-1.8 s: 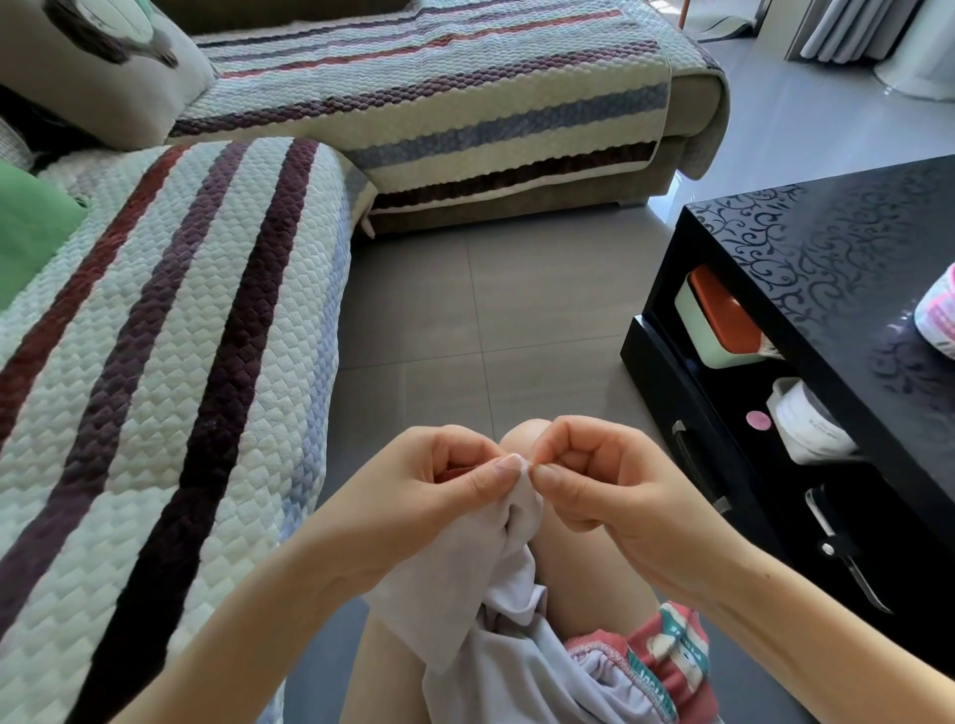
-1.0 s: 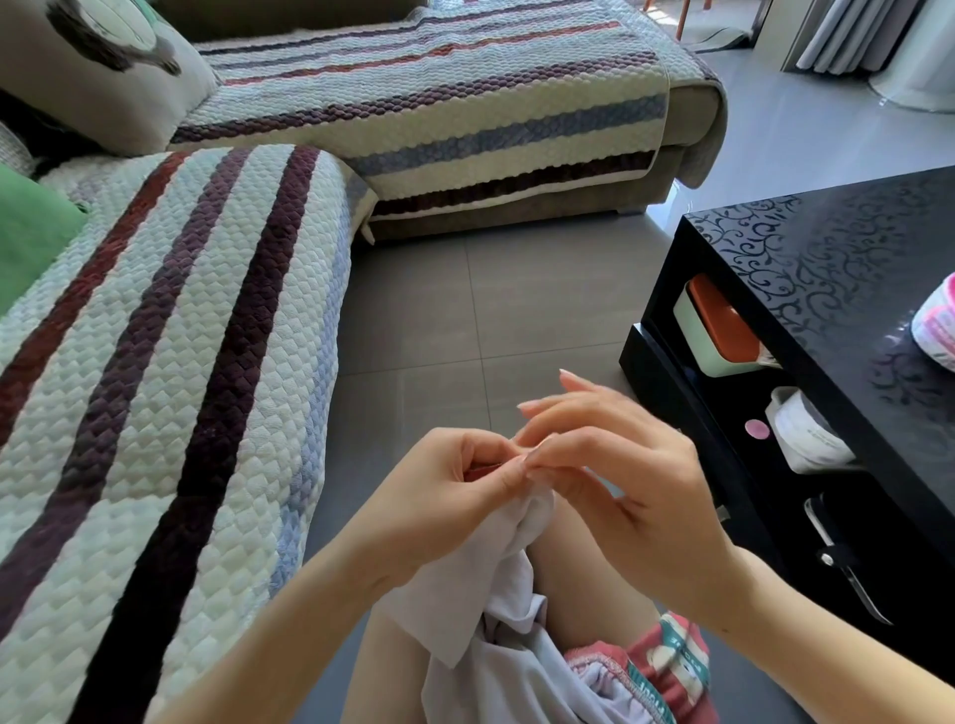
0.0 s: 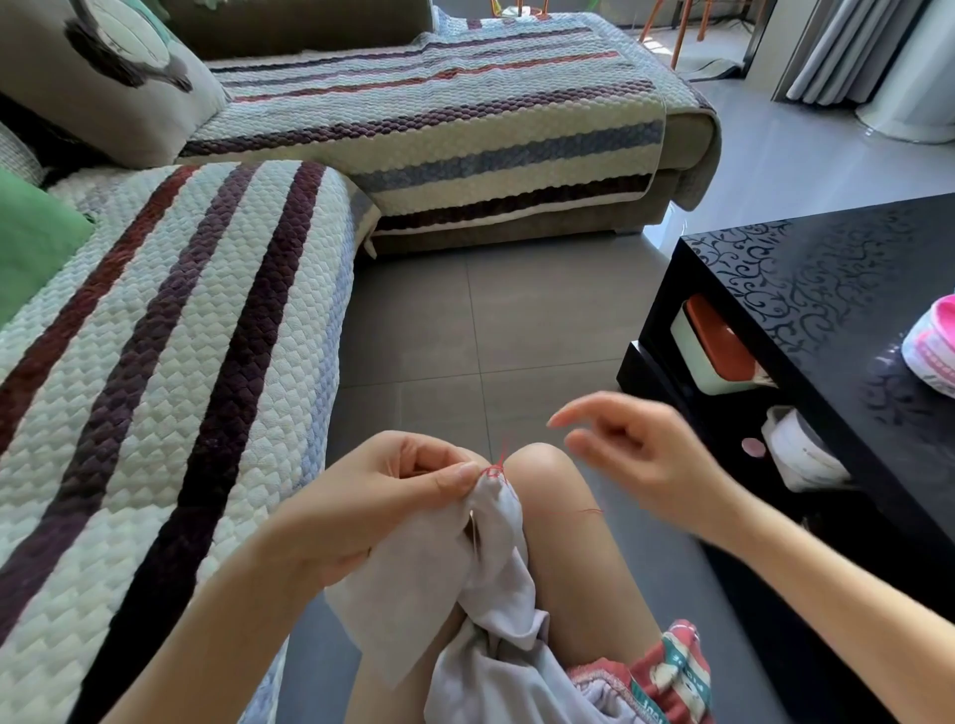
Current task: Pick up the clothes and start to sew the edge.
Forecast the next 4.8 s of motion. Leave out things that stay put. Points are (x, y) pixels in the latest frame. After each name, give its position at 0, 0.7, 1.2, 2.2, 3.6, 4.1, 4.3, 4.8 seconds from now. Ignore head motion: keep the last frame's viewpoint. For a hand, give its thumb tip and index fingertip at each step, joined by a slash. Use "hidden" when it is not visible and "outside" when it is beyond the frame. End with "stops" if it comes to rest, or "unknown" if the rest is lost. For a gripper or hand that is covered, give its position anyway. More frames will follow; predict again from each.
light gray garment with pink patterned trim: (480, 609) (472, 612) (483, 615) (499, 626) (510, 613) (509, 606) stops
sewing needle with red thread: (695, 368) (680, 391) hidden hidden (597, 463) (555, 481) stops
left hand: (486, 472)/(503, 509) (500, 470)/(497, 510) (518, 473)/(509, 517) (494, 499)/(491, 499) (542, 480)/(539, 495) (526, 470)/(532, 481) (529, 471)/(535, 482) (545, 471)/(542, 487)
right hand: (562, 434)/(550, 427) (625, 304)/(616, 342) (556, 336)/(556, 281) (572, 476)/(607, 487) (589, 459)/(588, 464) (576, 497)/(570, 510) (577, 503)/(568, 515) (567, 487)/(577, 511)

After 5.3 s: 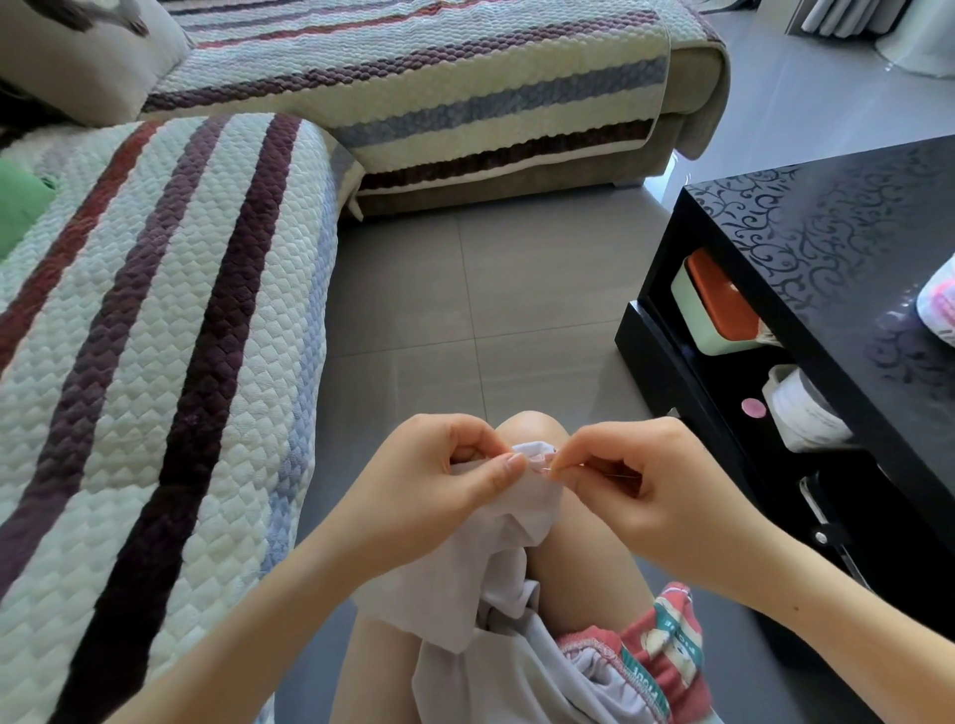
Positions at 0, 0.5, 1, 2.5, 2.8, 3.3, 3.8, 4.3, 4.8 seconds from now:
light gray garment with pink patterned trim: (495, 597) (493, 606) (492, 612) (473, 615) (460, 615) (467, 611) (461, 608) (460, 608) (466, 612)
sewing needle with red thread: (546, 469) (545, 474) (543, 463) (671, 300) (775, 293) (531, 453) (554, 422) (557, 430) (561, 439)
left hand: (531, 457)/(523, 476) (538, 470)/(540, 491) (531, 465)/(540, 482) (520, 466)/(514, 490) (470, 478)/(473, 513) (495, 473)/(486, 500) (485, 474)/(485, 498) (485, 467)/(489, 494) (486, 465)/(490, 492)
right hand: (562, 477)/(549, 489) (554, 484)/(549, 495) (571, 467)/(570, 477) (655, 286)/(664, 294) (760, 285)/(751, 291) (503, 445)/(493, 445) (580, 365)/(572, 387) (584, 298)/(576, 265) (508, 470)/(526, 480)

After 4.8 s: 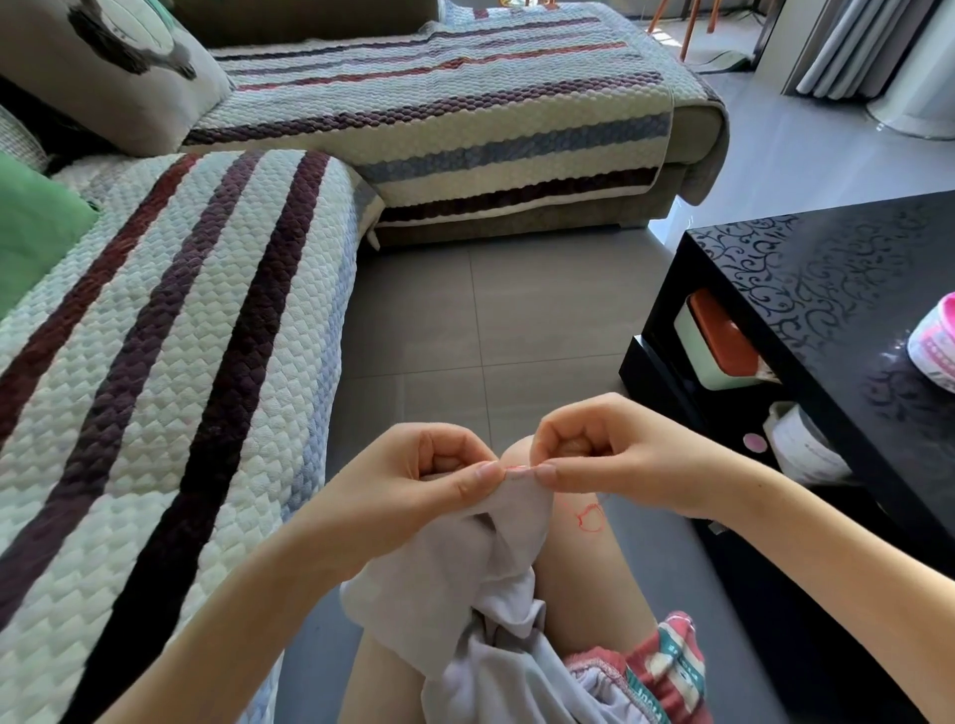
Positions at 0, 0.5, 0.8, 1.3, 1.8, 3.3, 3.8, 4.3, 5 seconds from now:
light gray garment with pink patterned trim: (486, 605) (499, 624) (513, 623) (514, 614) (511, 607) (514, 597) (513, 602) stops
sewing needle with red thread: (575, 451) (603, 489) (612, 500) (617, 500) (611, 482) (564, 478) (561, 480) (557, 476) (556, 485)
left hand: (507, 471)/(510, 495) (519, 518)/(507, 530) (529, 516)/(499, 518) (539, 514)/(515, 507) (533, 483)/(532, 503) (535, 463)/(542, 476) (536, 466)/(542, 476) (532, 465)/(540, 476) (541, 477)/(540, 493)
right hand: (525, 479)/(542, 487) (576, 510)/(590, 519) (587, 502)/(601, 520) (593, 499)/(598, 511) (581, 496)/(601, 507) (584, 497)/(584, 513) (581, 496)/(580, 513) (580, 494)/(577, 509) (569, 490)/(571, 509)

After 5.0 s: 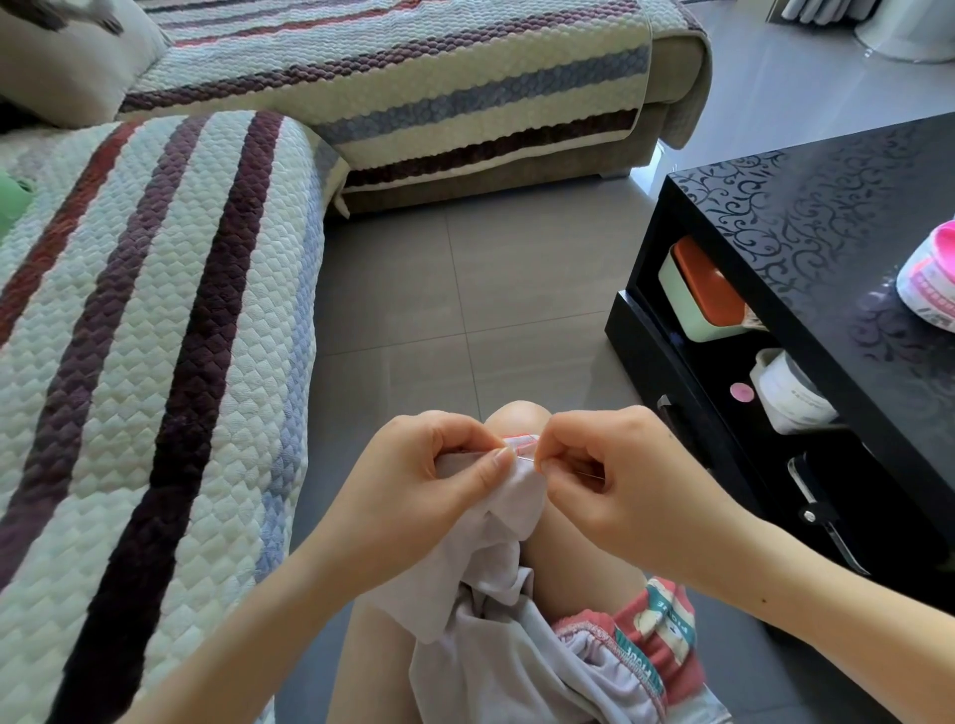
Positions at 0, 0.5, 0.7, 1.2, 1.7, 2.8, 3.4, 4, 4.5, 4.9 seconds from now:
light gray garment with pink patterned trim: (489, 590) (492, 585) (490, 586) (489, 590) (485, 587) (480, 595) (454, 597) (455, 589) (454, 584) (447, 579)
sewing needle with red thread: (531, 458) (536, 454) (538, 456) (537, 451) (535, 431) (607, 306) (643, 295) (524, 436) (668, 235) (635, 291)
left hand: (514, 451)/(515, 467) (508, 443)/(511, 465) (512, 448)/(517, 466) (513, 441)/(534, 463) (513, 422)/(531, 447) (525, 425)/(524, 455) (460, 446)/(474, 476) (463, 436)/(478, 460) (453, 439)/(468, 466) (461, 433)/(470, 456)
right hand: (545, 462)/(549, 481) (555, 459)/(547, 477) (554, 457)/(543, 476) (554, 461)/(548, 471) (552, 443)/(566, 456) (602, 304)/(601, 327) (632, 292)/(637, 292) (494, 434)/(498, 439) (664, 212)/(664, 225) (558, 307)/(537, 263)

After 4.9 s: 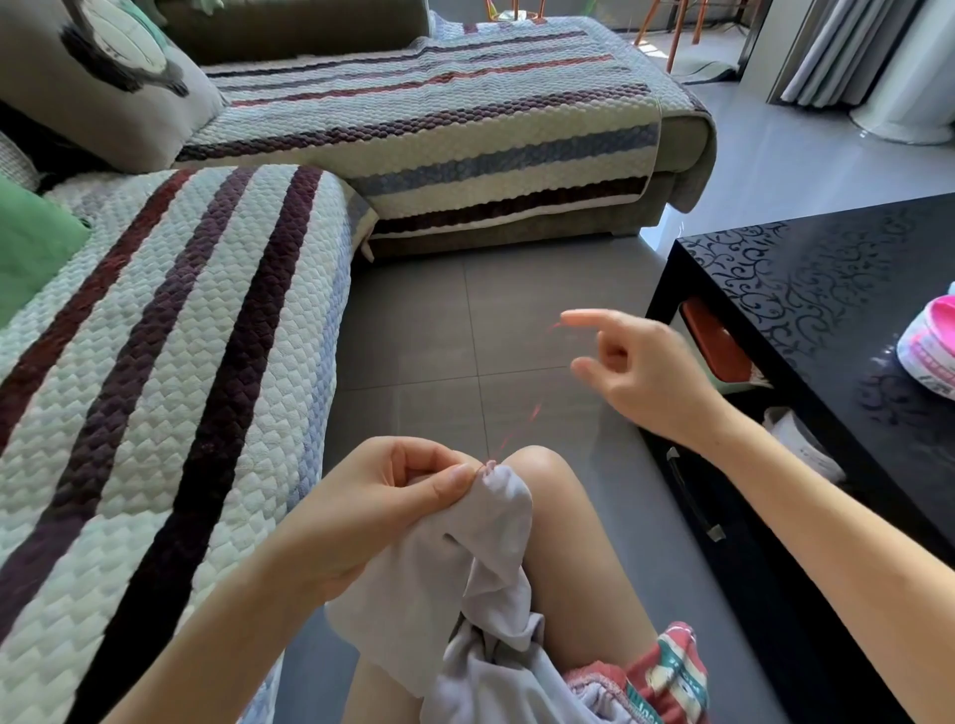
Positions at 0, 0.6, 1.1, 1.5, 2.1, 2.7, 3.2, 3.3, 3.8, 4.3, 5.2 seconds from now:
light gray garment with pink patterned trim: (475, 609) (487, 613) (499, 631) (498, 623) (496, 623) (500, 628) (501, 627) (502, 626) (501, 628) (504, 627) (488, 630)
sewing needle with red thread: (649, 349) (580, 467) (569, 481) (536, 491) (532, 492) (532, 504) (541, 501) (541, 500) (537, 495) (531, 466) (653, 349)
left hand: (491, 472)/(498, 494) (505, 484)/(504, 515) (502, 480)/(510, 502) (500, 475)/(516, 489) (502, 479)/(516, 489) (523, 500)/(525, 517) (518, 490)/(529, 513) (517, 495)/(529, 516) (526, 490)/(539, 518) (557, 470)/(546, 500) (514, 485)/(507, 503)
right hand: (576, 359)/(558, 319) (544, 495)/(564, 514) (562, 483)/(567, 499) (554, 505)/(557, 519) (550, 505)/(550, 520) (540, 503)/(545, 523) (544, 502)/(549, 520) (549, 503)/(550, 519) (541, 505)/(543, 517) (539, 474)/(545, 488) (641, 347)/(658, 353)

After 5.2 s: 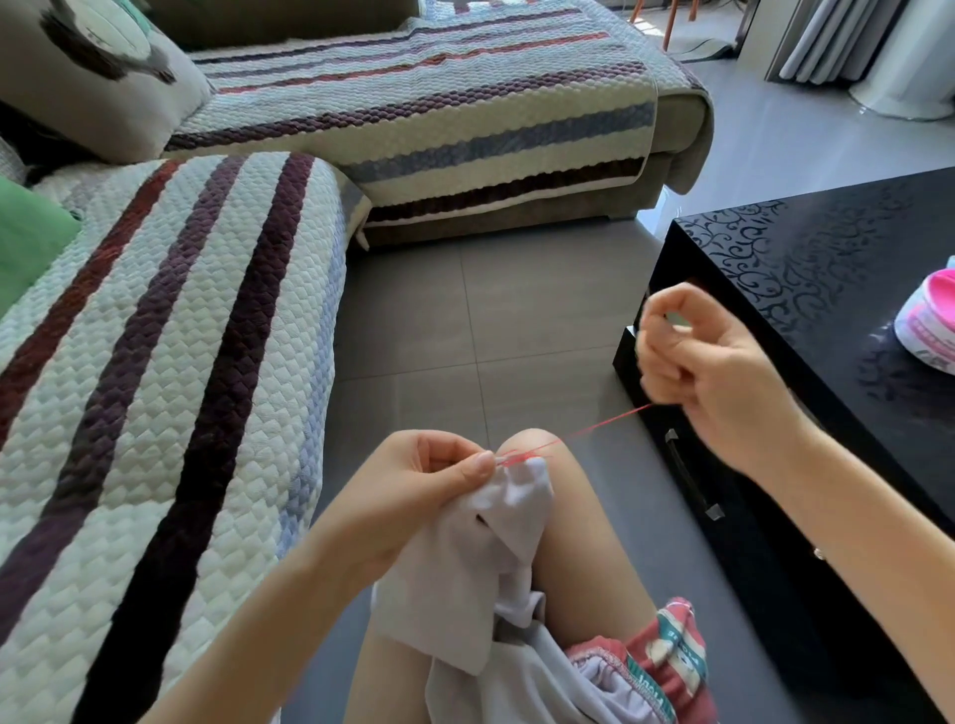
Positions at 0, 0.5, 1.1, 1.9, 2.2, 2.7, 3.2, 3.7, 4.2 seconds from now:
sewing needle with red thread: (651, 325) (620, 351) (561, 401) (539, 434) (564, 453) (519, 466) (537, 466) (532, 481) (544, 470)
left hand: (512, 463)/(507, 482) (473, 456)/(491, 475) (492, 455)/(493, 470) (484, 450)/(505, 469) (493, 472)/(488, 498) (491, 459)/(507, 463) (512, 450)/(513, 463) (508, 472)/(521, 488) (512, 457)/(519, 480)
right hand: (638, 323)/(656, 329) (593, 353)/(596, 349) (578, 375)/(573, 391) (502, 447)/(503, 458) (532, 464)/(550, 482) (543, 474)/(545, 489) (559, 473)/(553, 489) (548, 481)/(548, 499) (562, 475)/(558, 493)

